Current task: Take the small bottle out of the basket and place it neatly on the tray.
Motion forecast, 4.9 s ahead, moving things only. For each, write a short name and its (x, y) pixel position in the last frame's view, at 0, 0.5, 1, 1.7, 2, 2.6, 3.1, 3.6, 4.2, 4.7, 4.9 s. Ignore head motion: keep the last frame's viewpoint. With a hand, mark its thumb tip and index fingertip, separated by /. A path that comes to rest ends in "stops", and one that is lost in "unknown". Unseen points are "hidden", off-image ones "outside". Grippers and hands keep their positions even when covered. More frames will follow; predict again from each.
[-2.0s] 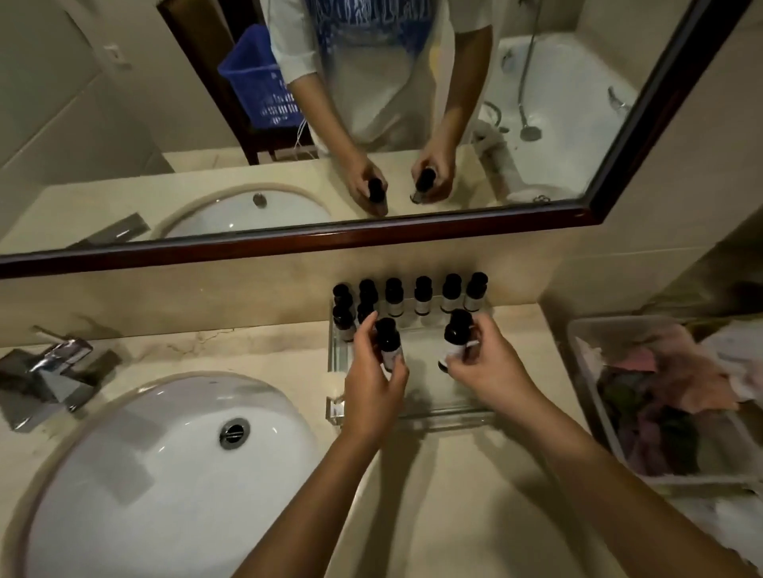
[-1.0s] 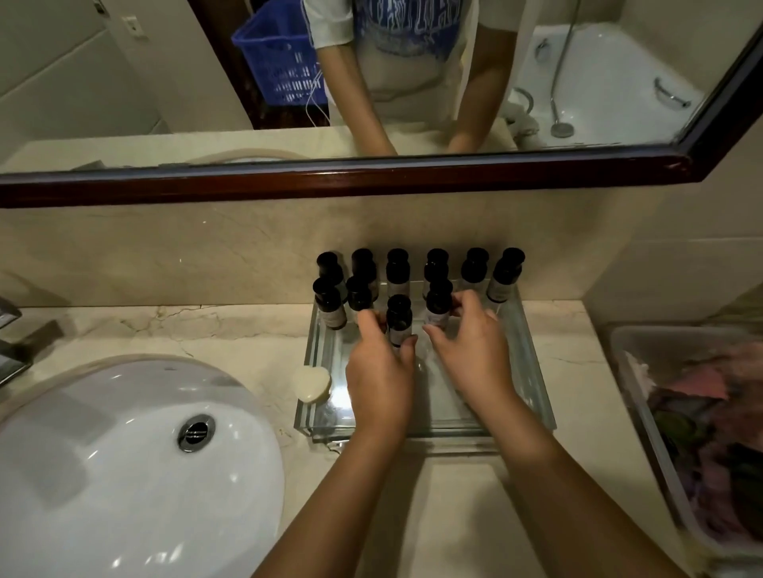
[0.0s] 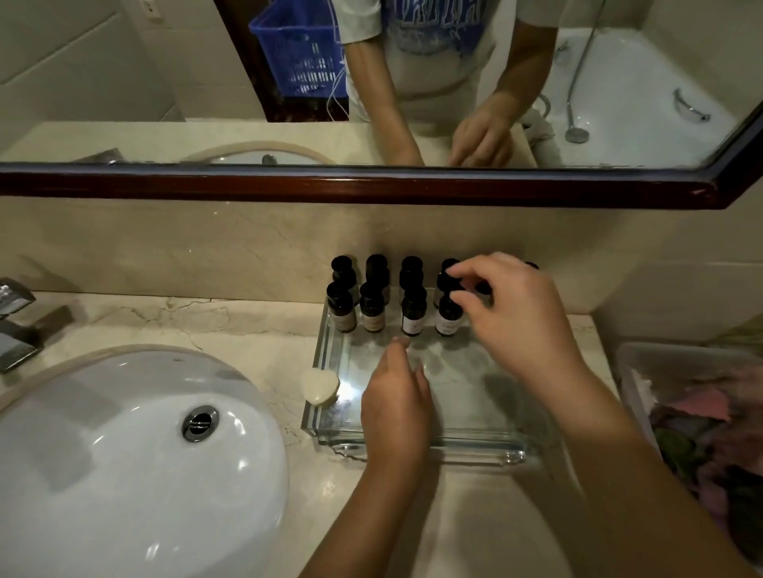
left hand: (416, 357)/(402, 327) (424, 386)/(418, 352) (432, 357)/(419, 321) (461, 365)/(453, 333) (467, 356)/(458, 317) (470, 358)/(459, 318) (460, 396)/(450, 373) (406, 481)/(400, 427) outside (470, 413)/(456, 379) (472, 386)/(465, 363)
right hand: (452, 287)/(443, 266) (400, 297)/(397, 274) (398, 297)/(399, 273) (447, 307)/(449, 269) (445, 298)/(443, 274) (444, 298)/(444, 268) (492, 359)/(492, 334) (526, 488)/(521, 461) outside (521, 257)/(504, 241) (465, 261)/(456, 251)

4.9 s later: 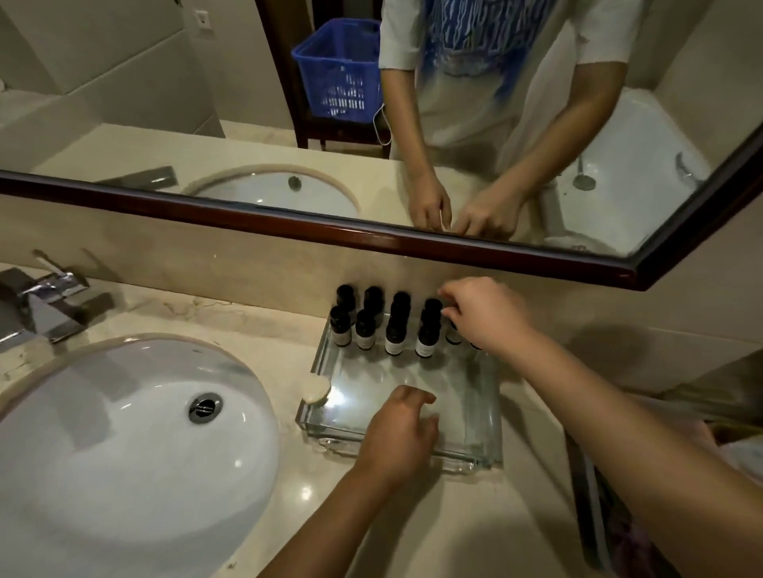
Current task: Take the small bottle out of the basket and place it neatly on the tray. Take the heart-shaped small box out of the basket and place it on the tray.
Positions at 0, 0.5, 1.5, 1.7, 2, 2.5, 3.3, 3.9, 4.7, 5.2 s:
left hand: (435, 405)/(434, 385) (431, 389)/(434, 372) (427, 392)/(431, 375) (427, 390)/(430, 372) (429, 391)/(431, 360) (430, 401)/(429, 364) (418, 410)/(420, 380) unknown
right hand: (443, 303)/(438, 293) (432, 307)/(426, 296) (428, 326)/(421, 306) (428, 325)/(421, 306) (424, 325)/(416, 307) (434, 332)/(430, 296) (444, 375)/(443, 354) outside unknown

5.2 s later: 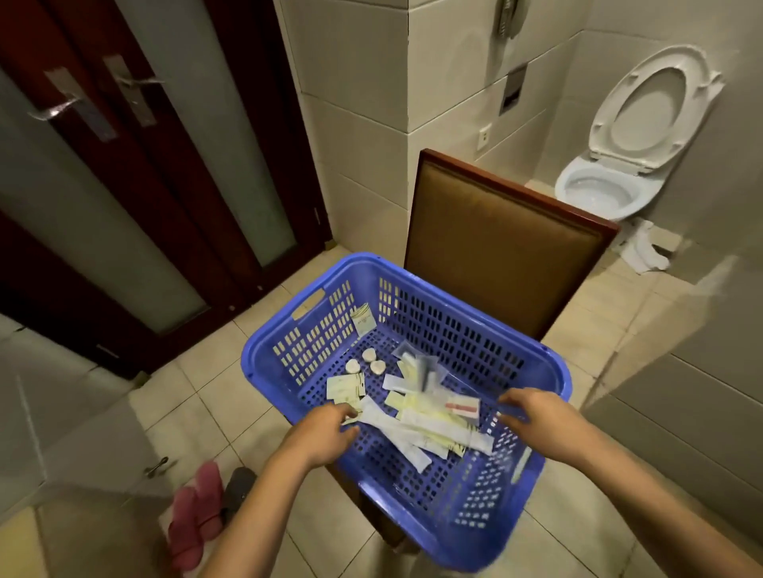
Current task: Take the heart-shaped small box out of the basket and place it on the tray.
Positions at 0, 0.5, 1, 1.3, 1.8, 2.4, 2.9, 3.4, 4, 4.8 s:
cream heart-shaped small box with printed label: (370, 355) (370, 355) (370, 355) (370, 355) (370, 355) (370, 355) (367, 349) (397, 284) (637, 266) hidden
cream heart-shaped small box with printed label: (378, 367) (378, 367) (378, 367) (378, 367) (378, 367) (376, 366) (384, 360) (444, 305) outside hidden
left hand: (358, 422)/(355, 409) (352, 411)/(349, 408) (373, 414)/(368, 414) (377, 404)/(371, 404) (353, 354)/(348, 346) (365, 361)/(371, 342) (371, 354)/(365, 344) (406, 296)/(395, 281) (636, 303)/(650, 258) unknown
right hand: (498, 410)/(495, 394) (463, 384)/(461, 382) (425, 424)/(425, 423) (416, 426)/(415, 424) (404, 361)/(402, 359) (375, 367)/(380, 354) (380, 361)/(389, 351) (436, 312)/(448, 297) outside unknown

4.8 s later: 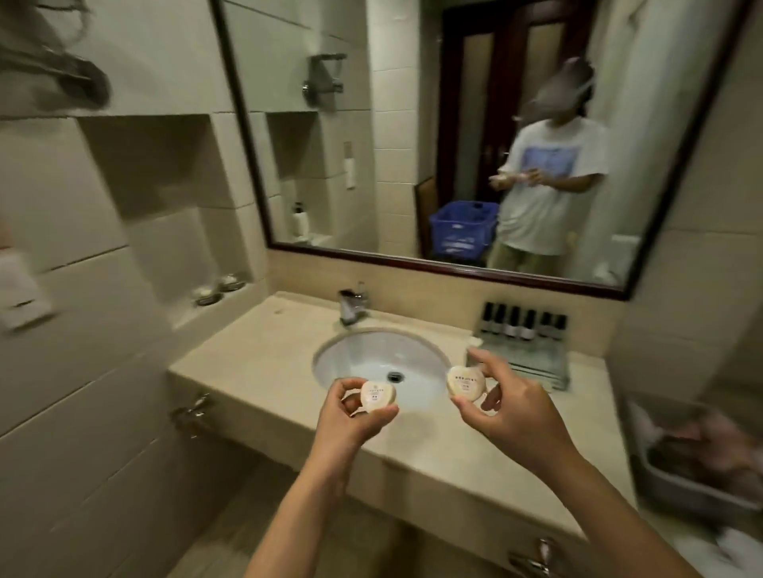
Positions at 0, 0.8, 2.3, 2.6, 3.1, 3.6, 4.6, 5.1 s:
cream heart-shaped small box with printed label: (377, 396) (474, 344) (480, 334) stops
cream heart-shaped small box with printed label: (466, 383) (551, 370) (503, 345) (498, 343) (495, 338) stops
left hand: (401, 412)/(374, 386) (483, 355)/(472, 343) (488, 335)/(477, 331) (486, 334)/(475, 332) (486, 337)/(474, 333) (485, 337)/(472, 332) (476, 349)/(471, 334) (474, 348)/(473, 337)
right hand: (452, 402)/(461, 351) (539, 380)/(549, 363) (497, 351)/(503, 339) (492, 348)/(504, 334) (491, 342)/(504, 332) (491, 342)/(502, 336) (481, 348)/(487, 341) (475, 346)/(482, 341)

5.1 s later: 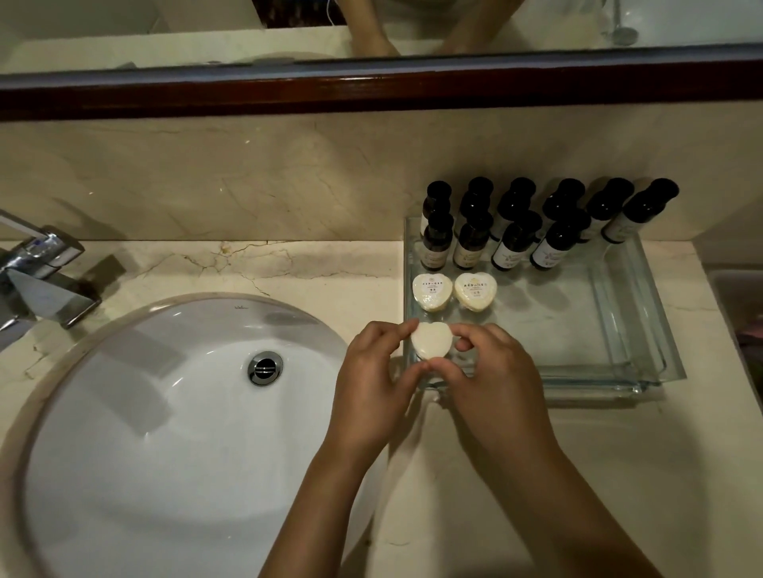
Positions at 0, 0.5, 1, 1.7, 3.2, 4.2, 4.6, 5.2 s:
left hand: (429, 354)/(418, 310) (432, 353)/(417, 306) (438, 300)/(410, 260) (450, 298)/(418, 265) (365, 415)/(358, 368) unknown
right hand: (430, 347)/(444, 314) (431, 347)/(449, 313) (473, 287)/(500, 266) (463, 295)/(492, 270) (616, 361)/(594, 338) unknown

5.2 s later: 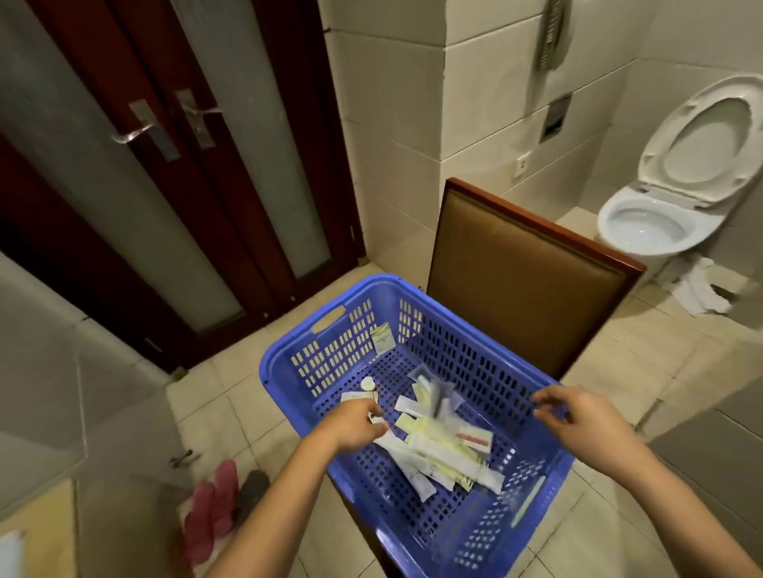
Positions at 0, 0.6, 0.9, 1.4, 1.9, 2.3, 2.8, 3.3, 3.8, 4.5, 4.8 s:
cream heart-shaped small box with printed label: (368, 384) (368, 384) (368, 384) (370, 385) (393, 389) (424, 387) (555, 449) hidden hidden hidden hidden
left hand: (390, 421)/(382, 411) (374, 389)/(371, 394) (366, 389)/(359, 378) (374, 388)/(367, 374) (396, 391)/(393, 381) (427, 392)/(426, 379) (548, 445)/(555, 435) unknown
right hand: (533, 410)/(526, 399) (405, 395)/(404, 391) (395, 395)/(396, 395) (382, 389)/(383, 387) (397, 388)/(397, 383) (428, 389)/(425, 381) (559, 465)/(566, 444) unknown

